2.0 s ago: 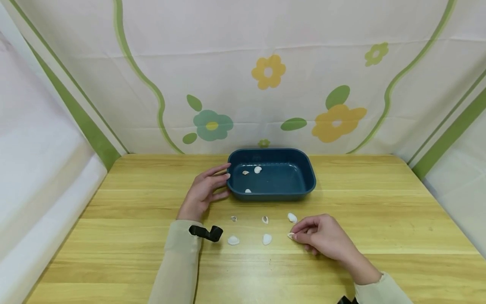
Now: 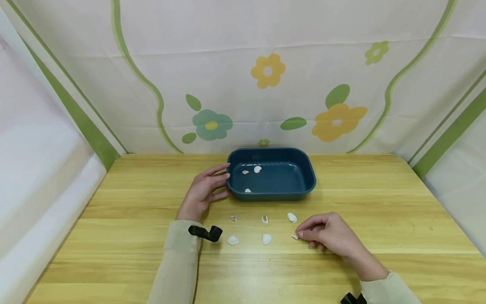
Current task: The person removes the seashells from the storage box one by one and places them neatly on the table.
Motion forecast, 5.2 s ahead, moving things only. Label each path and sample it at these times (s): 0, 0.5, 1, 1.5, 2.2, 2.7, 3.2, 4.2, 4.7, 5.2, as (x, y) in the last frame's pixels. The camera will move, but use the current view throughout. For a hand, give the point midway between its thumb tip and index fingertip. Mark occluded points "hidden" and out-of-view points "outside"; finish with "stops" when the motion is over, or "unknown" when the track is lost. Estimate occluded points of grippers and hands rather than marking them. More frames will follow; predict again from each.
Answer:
right hand: (299, 235) (299, 234) (299, 221) (284, 189) (260, 170) (257, 165) (258, 165) (257, 170) stops

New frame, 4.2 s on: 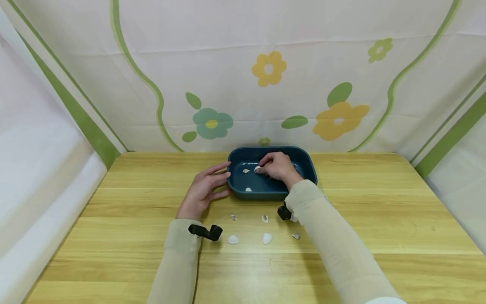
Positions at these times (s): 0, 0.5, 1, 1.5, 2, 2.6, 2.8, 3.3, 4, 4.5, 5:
round white seashell: (257, 170) (258, 170) (259, 170) (259, 171) (259, 170) (257, 170) (257, 170) (256, 163) (256, 151) (262, 171) (255, 201)
right hand: (257, 169) (258, 169) (259, 170) (259, 170) (258, 170) (257, 171) (256, 170) (255, 164) (258, 152) (263, 173) (257, 204)

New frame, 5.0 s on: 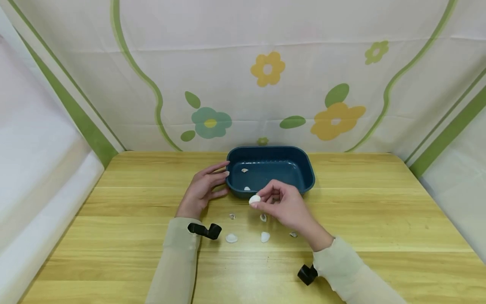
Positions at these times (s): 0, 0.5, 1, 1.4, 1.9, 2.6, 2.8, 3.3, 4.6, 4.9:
round white seashell: (254, 200) (244, 231) (231, 256) (230, 262) stops
right hand: (256, 203) (242, 235) (229, 263) (227, 270) (228, 269) (228, 270) (228, 270) (229, 270) (238, 231) (243, 194)

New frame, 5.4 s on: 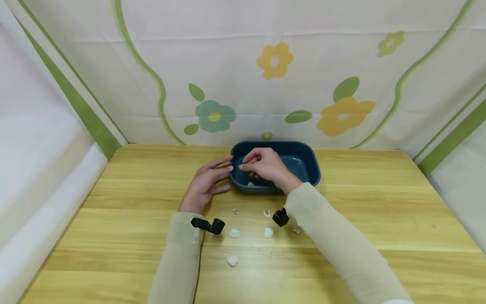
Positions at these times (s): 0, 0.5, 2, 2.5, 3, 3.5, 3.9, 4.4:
small tan seashell: (248, 165) (248, 165) (249, 167) (250, 167) (250, 167) (249, 166) (247, 163) (252, 141)
right hand: (241, 166) (245, 161) (248, 166) (249, 166) (249, 166) (248, 165) (246, 162) (253, 140)

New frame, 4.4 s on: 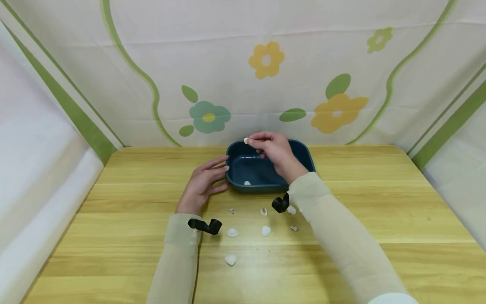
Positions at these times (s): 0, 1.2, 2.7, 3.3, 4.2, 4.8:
small tan seashell: (247, 140) (266, 201) (269, 259) stops
right hand: (247, 140) (270, 203) (270, 259) (271, 259) (274, 211) (268, 177)

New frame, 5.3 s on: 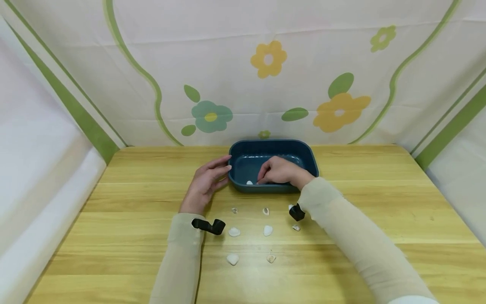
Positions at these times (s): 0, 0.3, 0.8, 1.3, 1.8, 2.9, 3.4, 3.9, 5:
white clam seashell: (249, 182) (249, 182) (247, 183) (245, 183) (245, 183) (244, 180) (245, 172) (259, 172) (290, 239)
right hand: (258, 183) (248, 183) (245, 182) (245, 183) (247, 182) (243, 179) (244, 172) (259, 171) (292, 239)

